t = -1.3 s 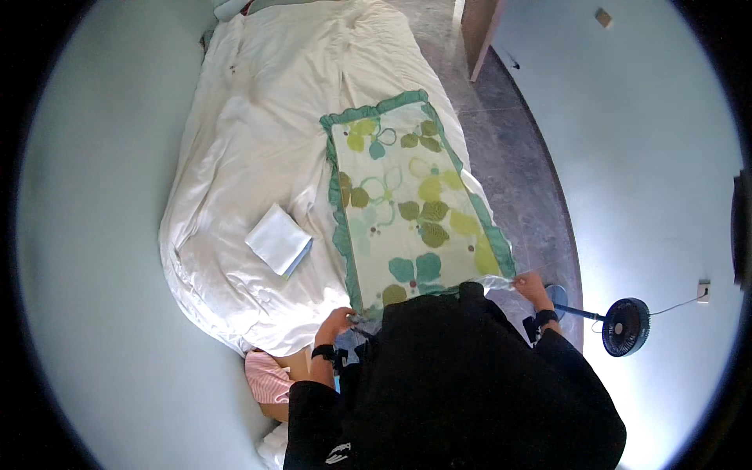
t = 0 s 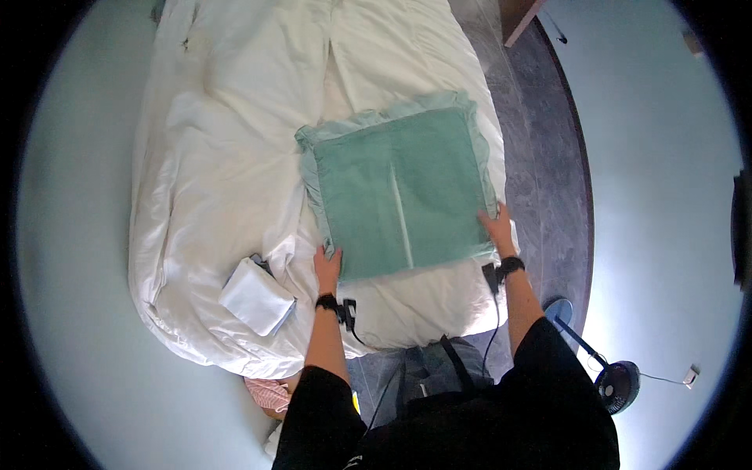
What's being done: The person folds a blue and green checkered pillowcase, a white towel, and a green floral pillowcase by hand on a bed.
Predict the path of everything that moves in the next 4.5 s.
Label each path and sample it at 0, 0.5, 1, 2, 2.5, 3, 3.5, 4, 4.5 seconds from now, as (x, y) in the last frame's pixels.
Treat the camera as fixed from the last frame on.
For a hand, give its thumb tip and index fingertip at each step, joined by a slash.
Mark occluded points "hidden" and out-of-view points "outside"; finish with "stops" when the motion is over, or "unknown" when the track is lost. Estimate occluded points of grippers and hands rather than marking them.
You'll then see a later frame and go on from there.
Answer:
green floral pillowcase: (399, 188) (398, 199) (422, 307) (418, 353) outside outside outside outside outside
left hand: (337, 248)/(322, 244) (331, 280)/(327, 280) (358, 377)/(355, 365) (298, 380)/(298, 365) outside unknown
right hand: (477, 211)/(495, 198) (490, 249)/(490, 244) (504, 342)/(504, 338) (554, 326)/(548, 316) outside/(638, 434) unknown

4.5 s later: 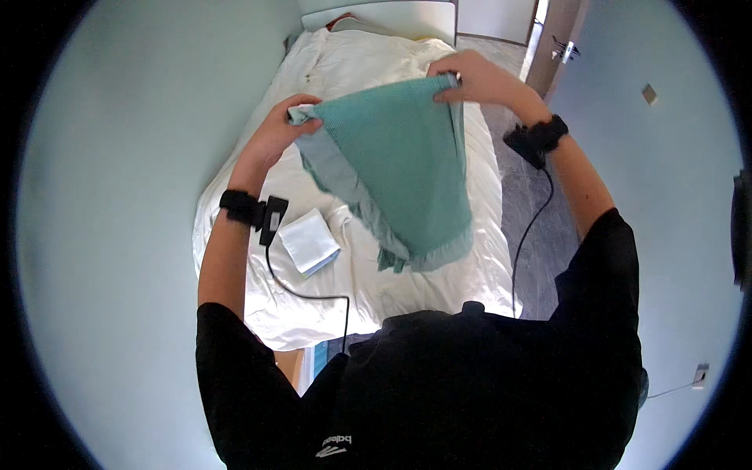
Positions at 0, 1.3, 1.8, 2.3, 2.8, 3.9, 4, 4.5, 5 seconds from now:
green floral pillowcase: (397, 162) (434, 259) (424, 253) (433, 259) (437, 251) (284, 312) (269, 330) (273, 405) (244, 383)
folded white towel and blue cloth stack: (309, 242) (309, 242) (309, 242) (309, 242) (309, 242) (309, 242) (309, 242) (328, 244) (329, 241)
left hand: (322, 119)/(321, 100) (396, 278)/(400, 266) (403, 263)/(392, 265) (411, 267)/(393, 266) (411, 267)/(403, 269) (279, 350)/(267, 342) (280, 364)/(268, 359) (290, 430)/(283, 428) (261, 408)/(249, 405)
right hand: (439, 100)/(433, 83) (466, 283)/(467, 276) (448, 262)/(461, 258) (460, 265)/(471, 262) (459, 272)/(461, 276) (323, 288)/(319, 284) (322, 291)/(317, 287) (347, 235)/(351, 225) (334, 239)/(340, 237)

